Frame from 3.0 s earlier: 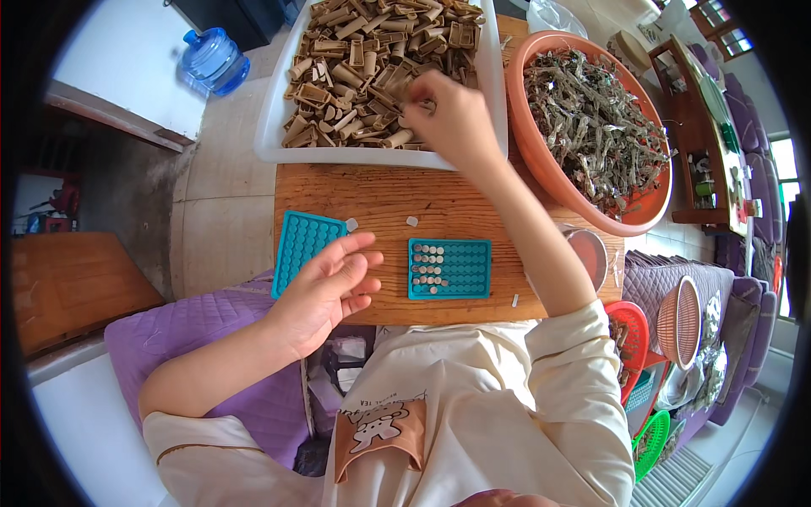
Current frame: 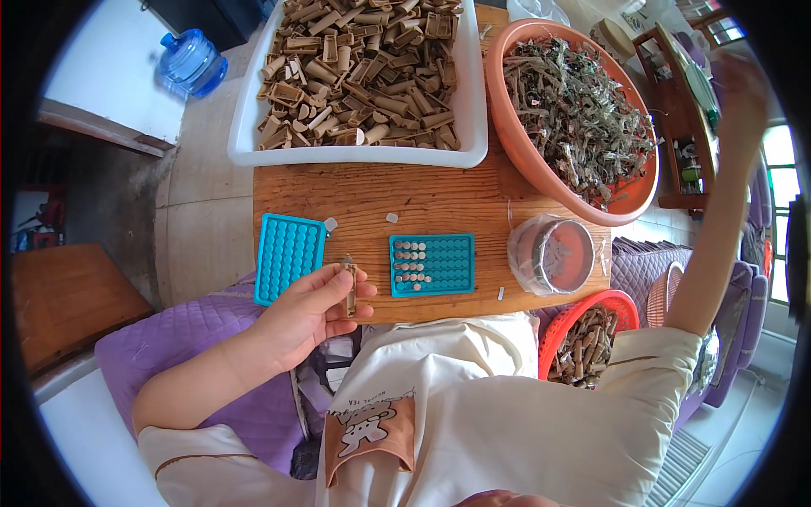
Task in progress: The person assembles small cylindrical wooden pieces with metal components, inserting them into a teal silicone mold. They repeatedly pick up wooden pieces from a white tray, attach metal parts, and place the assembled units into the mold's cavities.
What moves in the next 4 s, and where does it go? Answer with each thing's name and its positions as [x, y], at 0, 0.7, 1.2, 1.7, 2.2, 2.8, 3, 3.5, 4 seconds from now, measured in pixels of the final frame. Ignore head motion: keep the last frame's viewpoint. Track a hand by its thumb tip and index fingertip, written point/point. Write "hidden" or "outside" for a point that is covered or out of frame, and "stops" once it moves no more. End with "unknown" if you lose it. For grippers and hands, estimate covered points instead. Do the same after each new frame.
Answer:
brown half-cylinder battery housing: [348, 286] [350, 292] [357, 283] [352, 292] [349, 290] [332, 266] [328, 258] [333, 267] [336, 264]
wire light string with circuit board: hidden [632, 91] [586, 162] [370, 296] [369, 294] [342, 276] [334, 266] stops
left hand: [349, 268]/[365, 276] [352, 274]/[367, 282] [363, 287]/[373, 263] [363, 315]/[362, 271] [359, 320]/[350, 275] [342, 293]/[344, 242] [331, 279]/[343, 234] [332, 272]/[347, 240] [342, 271]/[347, 240]

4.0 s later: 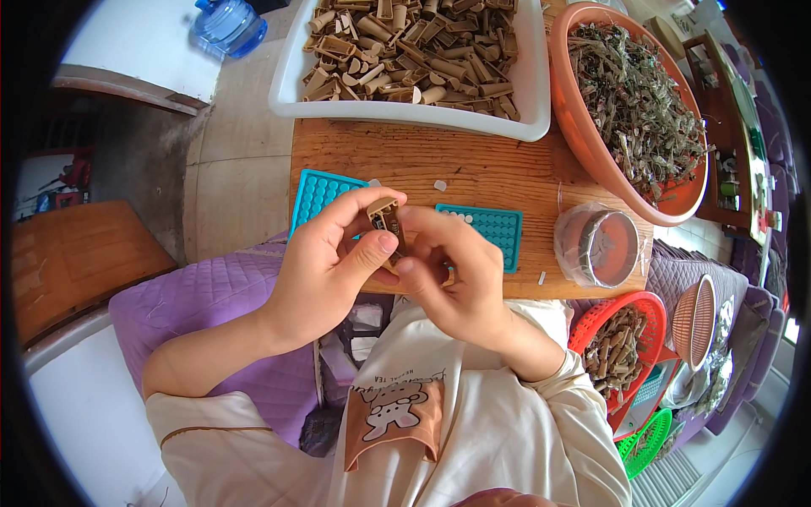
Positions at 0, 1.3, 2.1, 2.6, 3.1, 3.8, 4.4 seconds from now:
brown half-cylinder battery housing: [387, 226] [372, 210] [395, 241] [414, 275] [418, 284] [419, 283] [425, 288]
wire light string with circuit board: [387, 224] [373, 205] [393, 236] [386, 227] [377, 232] stops
silver button battery: hidden hidden hidden [473, 254] [442, 281] hidden hidden
silver button battery: [460, 260] [460, 260] [460, 260] [460, 260] [460, 260] [467, 258] [434, 297]
left hand: [394, 233]/[400, 200] [354, 192]/[380, 174] [398, 242]/[407, 223] [420, 271]/[430, 246] [425, 285]/[434, 258] [414, 298]/[433, 278] [410, 305]/[430, 278]
right hand: [409, 260]/[407, 218] [386, 252]/[392, 189] [402, 253]/[402, 224] [475, 253]/[485, 241] [442, 281]/[456, 279] [471, 258]/[483, 242] [433, 306]/[450, 297]

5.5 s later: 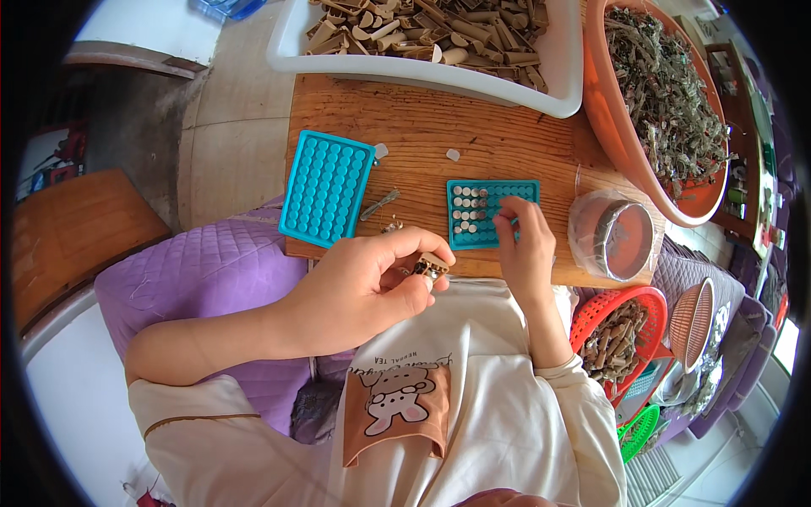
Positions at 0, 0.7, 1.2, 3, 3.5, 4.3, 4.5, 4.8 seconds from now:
brown half-cylinder battery housing: [431, 267] [426, 259] [413, 253] [370, 153] [358, 145] [372, 174] [359, 194] [382, 238]
wire light string with circuit board: [380, 205] [379, 206] [381, 204] [354, 217] [308, 91] [362, 103] [294, 136] [324, 159]
brown half-cylinder cover: hidden hidden hidden [464, 67] [436, 148] [375, 199] [361, 217] [381, 260]
silver button battery: [498, 213] [436, 268] hidden hidden hidden hidden hidden hidden
left hand: [422, 285]/[446, 265] [412, 278]/[433, 253] [411, 266]/[426, 246] [349, 145]/[378, 97] [367, 173]/[377, 106] [389, 224]/[388, 132] [380, 260]/[387, 177] [413, 304]/[412, 217]
right hand: [502, 221]/[505, 207] [440, 268]/[452, 263] [429, 263]/[437, 255] [485, 88]/[469, 49] [446, 175]/[442, 127] [348, 208]/[362, 163] [321, 239]/[325, 205] [332, 273]/[340, 236]

